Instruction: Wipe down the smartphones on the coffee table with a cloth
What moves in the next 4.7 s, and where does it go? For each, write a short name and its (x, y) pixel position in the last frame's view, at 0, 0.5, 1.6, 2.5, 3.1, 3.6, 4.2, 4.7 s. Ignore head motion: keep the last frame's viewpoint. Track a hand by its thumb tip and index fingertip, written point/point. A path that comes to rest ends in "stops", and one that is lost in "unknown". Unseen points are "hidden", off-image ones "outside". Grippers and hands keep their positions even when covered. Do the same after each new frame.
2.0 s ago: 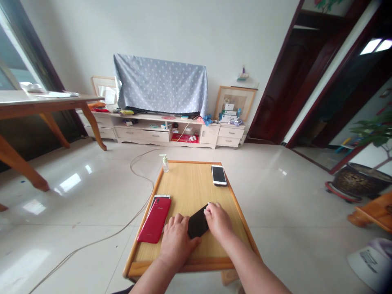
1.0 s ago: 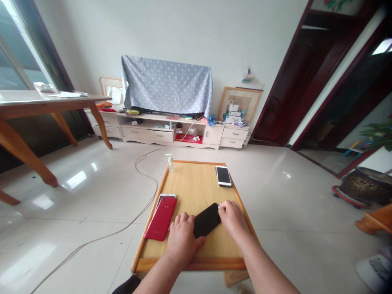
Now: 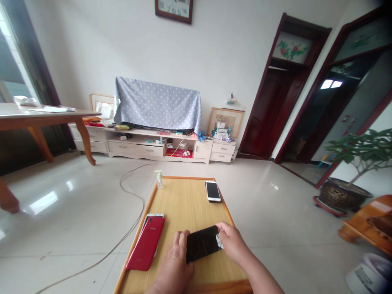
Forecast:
black smartphone: (203, 243) (202, 253) (214, 193) (213, 190) (213, 191) (213, 193) (211, 190) (211, 190)
small white cloth wipe: (219, 241) (226, 255) (220, 208) (218, 204) (214, 216) (215, 210) (215, 202) (213, 203)
left hand: (183, 264)/(191, 234) (187, 268)/(191, 234) (185, 238)/(182, 223) (185, 237)/(183, 226) (167, 237)/(162, 221) (156, 241)/(153, 225) (163, 237)/(159, 223) (165, 237)/(162, 225)
right hand: (219, 233)/(215, 234) (216, 243)/(223, 251) (221, 201)/(222, 206) (219, 198)/(220, 201) (215, 210)/(216, 213) (216, 202)/(217, 207) (216, 196)/(215, 199) (213, 196)/(214, 201)

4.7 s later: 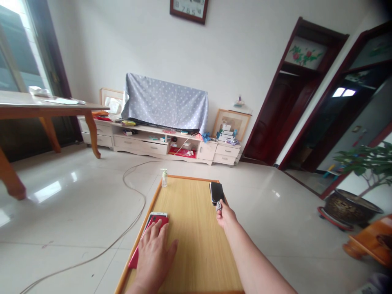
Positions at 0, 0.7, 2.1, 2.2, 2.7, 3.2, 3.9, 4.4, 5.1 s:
red smartphone with dark screen: (148, 235) (148, 235) (150, 252) (153, 250) (156, 248) (190, 260) (188, 266) (194, 280) (207, 293)
small white cloth wipe: (219, 207) (212, 242) (208, 259) (209, 260) hidden hidden (207, 260) (215, 257) (219, 259)
left hand: (171, 239)/(168, 225) (162, 242)/(156, 223) (153, 257)/(150, 234) (154, 254)/(151, 232) (160, 251)/(152, 227) (190, 264)/(186, 236) (185, 265)/(180, 239) outside/(183, 267) outside/(192, 278)
right hand: (220, 200)/(220, 205) (211, 230)/(214, 235) (210, 260)/(206, 263) (211, 260)/(207, 262) (209, 261)/(205, 262) (209, 258)/(206, 260) (212, 258)/(210, 252) (219, 260)/(219, 249) (228, 262)/(225, 244)

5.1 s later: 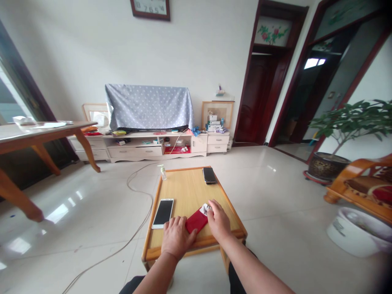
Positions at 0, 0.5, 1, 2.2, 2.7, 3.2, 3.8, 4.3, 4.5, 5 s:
small white cloth wipe: (205, 209) (208, 205) (205, 207) (203, 206) (202, 214) (194, 220) (204, 200) (193, 219) (205, 207) (202, 211)
right hand: (211, 209)/(208, 200) (203, 217)/(205, 207) (200, 217)/(201, 208) (199, 215)/(198, 208) (201, 223)/(200, 214) (196, 226)/(192, 219) (201, 205)/(199, 201) (195, 225)/(189, 219) (202, 219)/(200, 211) (200, 221)/(198, 213)

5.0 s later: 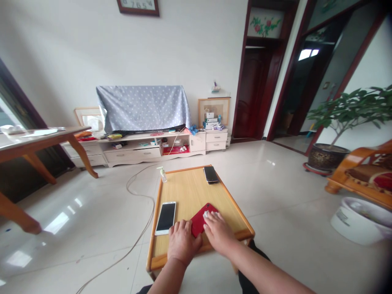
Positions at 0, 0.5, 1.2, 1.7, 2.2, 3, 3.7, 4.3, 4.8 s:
red smartphone with dark screen: (200, 220) (204, 216) (199, 220) (200, 221) (201, 223) (203, 205) (199, 218) (202, 218) (204, 217)
small white cloth wipe: (207, 215) (194, 219) (211, 212) (213, 206) (211, 207) (206, 209) (199, 236) (209, 232) (213, 231)
left hand: (198, 233)/(193, 225) (195, 231)/(194, 225) (196, 234)/(193, 225) (198, 236)/(193, 227) (197, 240)/(193, 224) (197, 239)/(187, 218) (191, 237)/(193, 220) stops
right hand: (206, 225)/(203, 216) (195, 224)/(191, 218) (212, 221)/(209, 215) (213, 206)/(213, 209) unknown

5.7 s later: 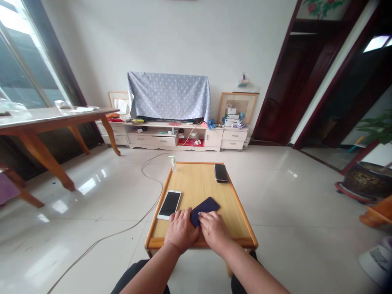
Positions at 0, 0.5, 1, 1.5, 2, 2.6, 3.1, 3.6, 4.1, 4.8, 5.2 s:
red smartphone with dark screen: (203, 212) (199, 212) (197, 214) (201, 211) (200, 210) (197, 214) (198, 213) (197, 214) (197, 212) (198, 212) (195, 215)
small white cloth wipe: (200, 215) (207, 206) (204, 204) (195, 206) (192, 208) (202, 207) (205, 210) (207, 213) (202, 216) (195, 219) (196, 208)
right hand: (205, 221)/(198, 216) (199, 220)/(196, 213) (199, 213)/(198, 201) (193, 213)/(192, 202) (191, 217)/(189, 204) (201, 215)/(198, 205) (205, 216)/(203, 207) (211, 216)/(209, 212) (210, 209)/(212, 203) (191, 231)/(186, 222) (197, 214)/(193, 206)

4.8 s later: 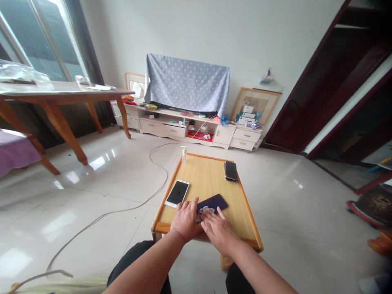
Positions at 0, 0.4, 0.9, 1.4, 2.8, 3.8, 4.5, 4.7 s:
small white cloth wipe: (206, 212) (207, 202) (216, 196) (220, 201) (207, 200) (215, 212) (211, 201) (222, 197)
left hand: (200, 222)/(199, 199) (202, 220)/(199, 198) (202, 221)/(200, 201) (203, 221)/(202, 203) (203, 219)/(202, 203) (207, 219)/(204, 206) stops
right hand: (203, 224)/(197, 213) (208, 208)/(204, 199) (212, 204)/(211, 197) (218, 210)/(218, 201) (209, 206)/(205, 199) (212, 221)/(205, 215) (212, 208)/(209, 200) (219, 205)/(216, 198)

